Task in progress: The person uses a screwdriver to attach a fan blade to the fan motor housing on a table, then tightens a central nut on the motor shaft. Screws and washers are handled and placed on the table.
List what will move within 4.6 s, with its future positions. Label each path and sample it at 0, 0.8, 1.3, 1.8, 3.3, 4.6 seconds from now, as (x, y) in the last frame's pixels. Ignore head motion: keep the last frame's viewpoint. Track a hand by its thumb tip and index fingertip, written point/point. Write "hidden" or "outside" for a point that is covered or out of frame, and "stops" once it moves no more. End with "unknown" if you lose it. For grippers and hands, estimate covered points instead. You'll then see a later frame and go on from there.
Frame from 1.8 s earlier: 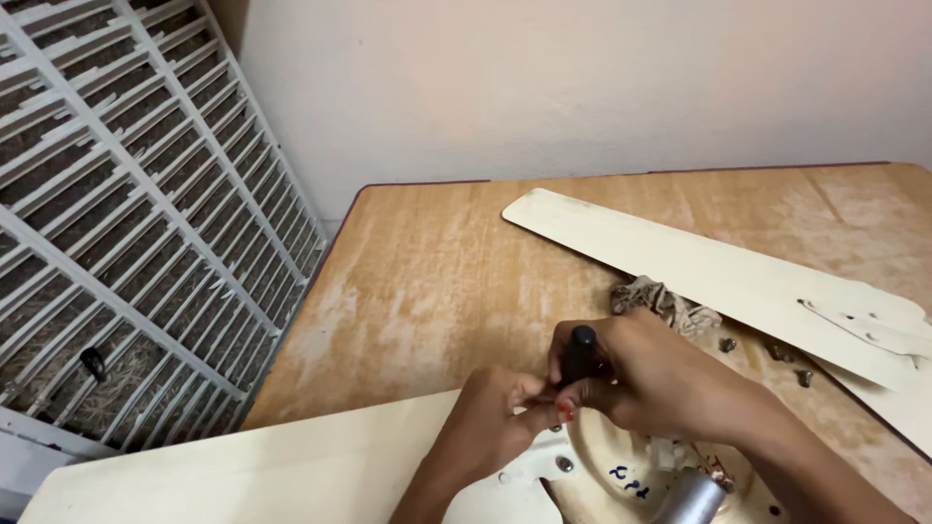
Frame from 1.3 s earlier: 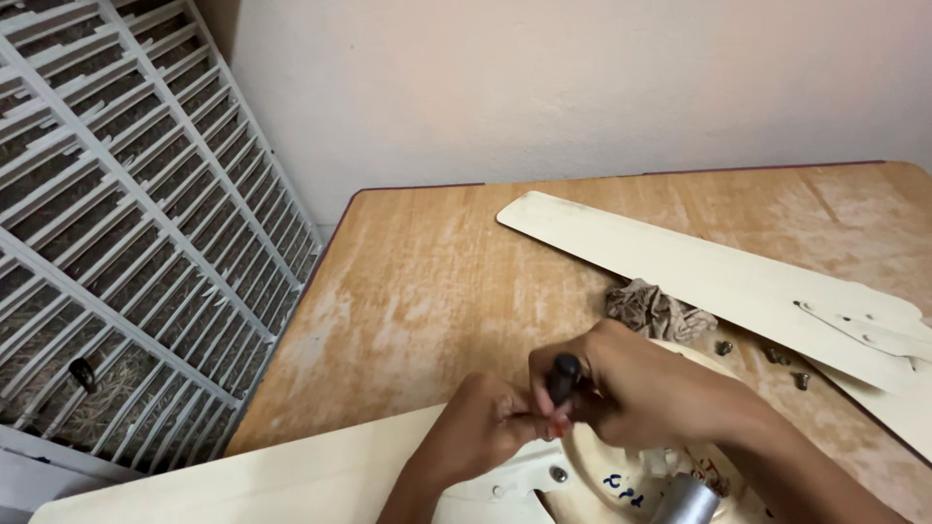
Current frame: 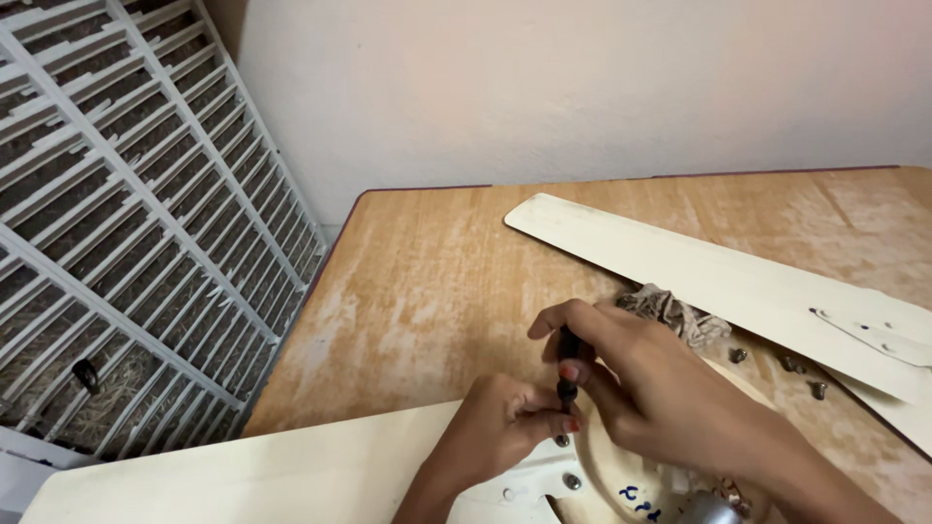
black-handled screwdriver: (566, 378) (572, 384) (577, 376) (578, 382) (584, 369) (581, 370)
right hand: (574, 375)/(541, 339) (607, 380)/(546, 352) (562, 360)/(543, 309) (582, 374)/(573, 329) (577, 349)/(595, 327) (577, 359)/(561, 326)

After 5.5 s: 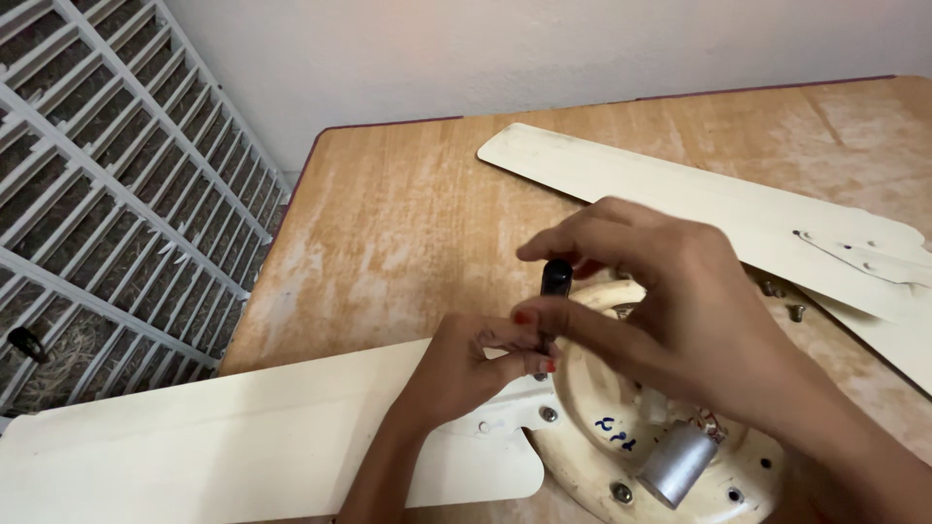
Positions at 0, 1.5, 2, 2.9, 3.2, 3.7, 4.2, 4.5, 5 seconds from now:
black-handled screwdriver: (550, 313) (556, 321) (555, 314) (551, 310) (552, 312) (565, 296) (593, 268) (634, 202) (568, 300)
small metal screw with washer: (540, 374) (539, 381) (536, 378) (534, 378) (537, 375) (535, 370) (533, 362) (527, 337) (481, 287)
left hand: (542, 364)/(550, 352) (542, 369)/(551, 356) (541, 369)/(547, 354) (543, 366)/(546, 358) (539, 374)/(538, 362) (529, 380)/(537, 360) (533, 379)/(531, 351) (525, 351)/(519, 321) (482, 300)/(474, 277)
right hand: (540, 311)/(533, 256) (568, 325)/(520, 277) (565, 304)/(523, 250) (548, 310)/(552, 271) (566, 301)/(530, 252) (570, 274)/(540, 223) (604, 214)/(587, 178) (636, 198)/(602, 154) (520, 331)/(506, 281)

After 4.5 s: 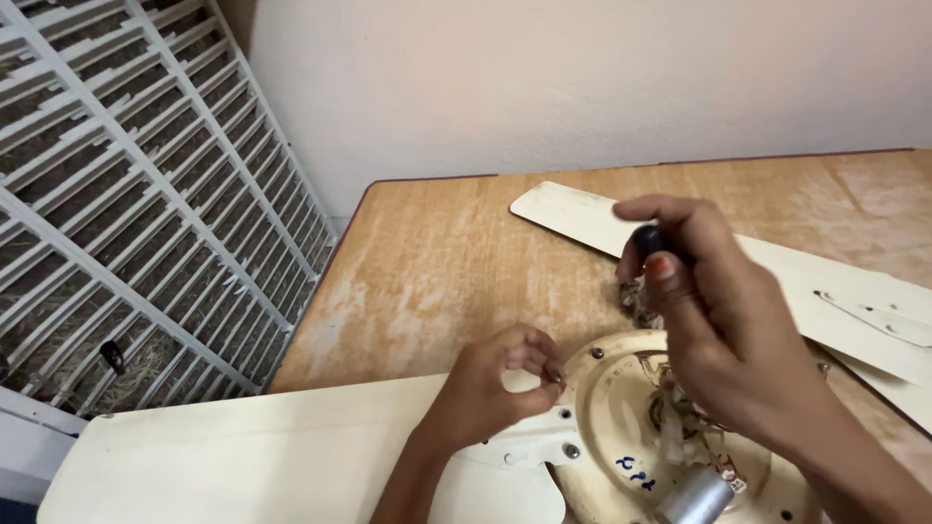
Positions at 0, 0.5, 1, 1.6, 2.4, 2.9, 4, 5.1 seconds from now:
black-handled screwdriver: (651, 262) (594, 344) (590, 334) (622, 318) outside (902, 379) (845, 377) (870, 407)
small metal screw with washer: (556, 378) (516, 330) (534, 319) (548, 344) outside (868, 380) hidden hidden
left hand: (554, 392)/(549, 364) (516, 341)/(510, 320) (533, 334)/(529, 314) (538, 355)/(540, 335) (914, 417)/(931, 370) (845, 438)/(824, 362) (756, 408)/(773, 375) (778, 412)/(758, 408)
right hand: (653, 258)/(624, 222) (552, 369)/(540, 324) (556, 351)/(552, 327) (562, 355)/(569, 341) (897, 388)/(888, 368) (846, 390)/(848, 372) (837, 389)/(825, 365) (812, 391)/(804, 351)

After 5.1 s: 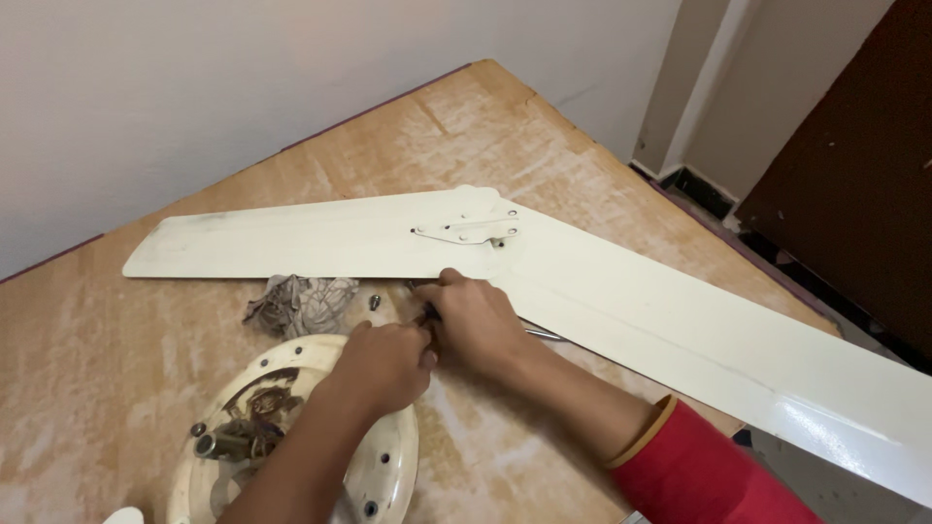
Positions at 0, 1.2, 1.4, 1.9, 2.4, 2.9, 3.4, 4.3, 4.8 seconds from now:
black-handled screwdriver: (473, 320) (492, 317) (469, 298) (268, 472) outside outside outside outside outside
left hand: (427, 359)/(418, 361) (442, 347)/(431, 321) (406, 350)/(405, 309) (71, 500)/(66, 453) outside outside/(70, 496) outside/(118, 517) outside outside
right hand: (432, 333)/(419, 299) (439, 304)/(431, 280) (431, 294)/(427, 268) (255, 397)/(159, 423) outside outside outside outside outside

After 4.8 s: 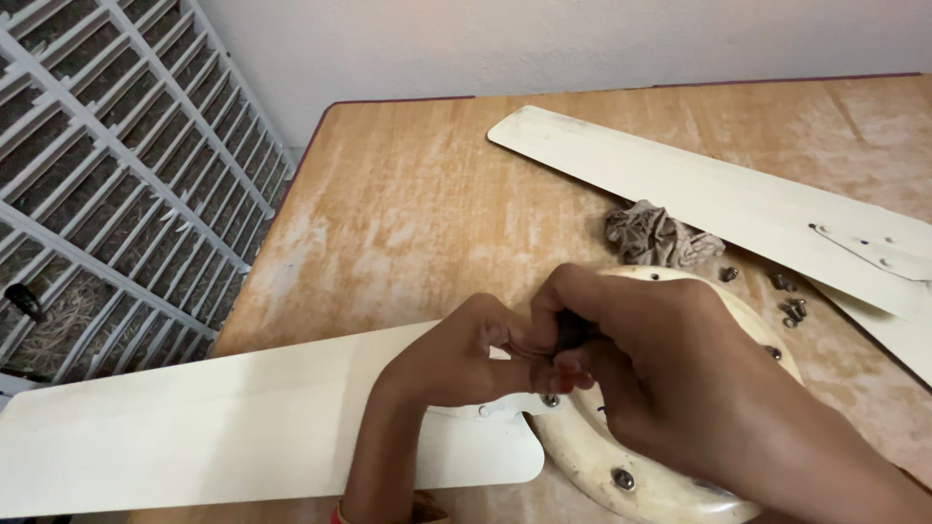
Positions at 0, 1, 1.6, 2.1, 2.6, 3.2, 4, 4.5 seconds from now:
black-handled screwdriver: (571, 338) hidden (604, 372) (556, 330) (526, 344) (555, 353) (557, 371) (565, 331)
left hand: (557, 382)/(561, 382) (559, 396)/(540, 385) (558, 391)/(564, 377) (548, 391)/(552, 373) (531, 394)/(531, 370) (542, 390)/(542, 378) (547, 399)/(559, 379) (551, 389)/(553, 375)
right hand: (602, 372)/(554, 343) (548, 334)/(587, 409) (547, 403)/(567, 362) (541, 359)/(574, 355) (543, 372)/(540, 359) (536, 395)/(540, 353) (584, 390)/(560, 386) (556, 341)/(569, 313)

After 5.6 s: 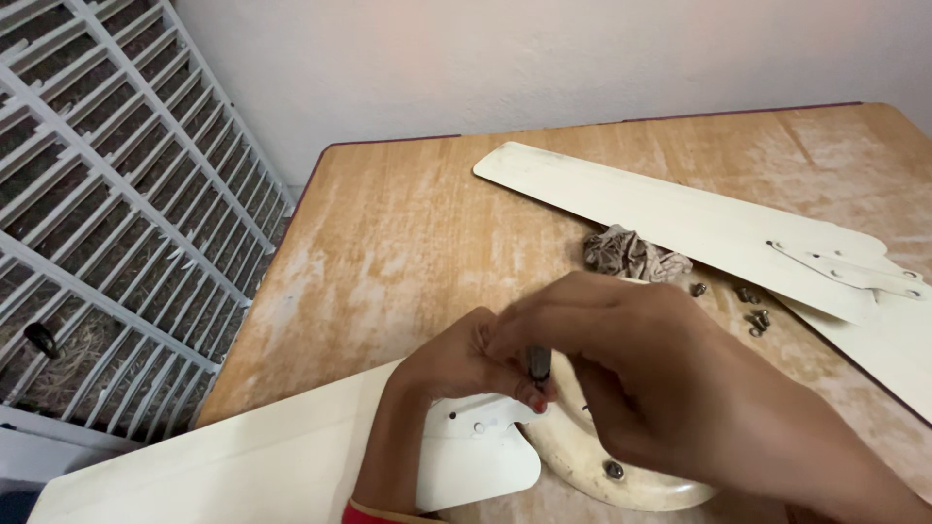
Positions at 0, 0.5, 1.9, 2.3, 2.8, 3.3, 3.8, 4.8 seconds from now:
black-handled screwdriver: (539, 361) (540, 369) (545, 373) (545, 351) (544, 341) (541, 345) (541, 361) (545, 343)
right hand: (570, 370)/(504, 352) (563, 373)/(519, 358) (547, 382)/(500, 353) (560, 344)/(535, 307) (537, 347)/(531, 298) (534, 378)/(507, 321) (574, 374)/(513, 350) (572, 337)/(523, 295)

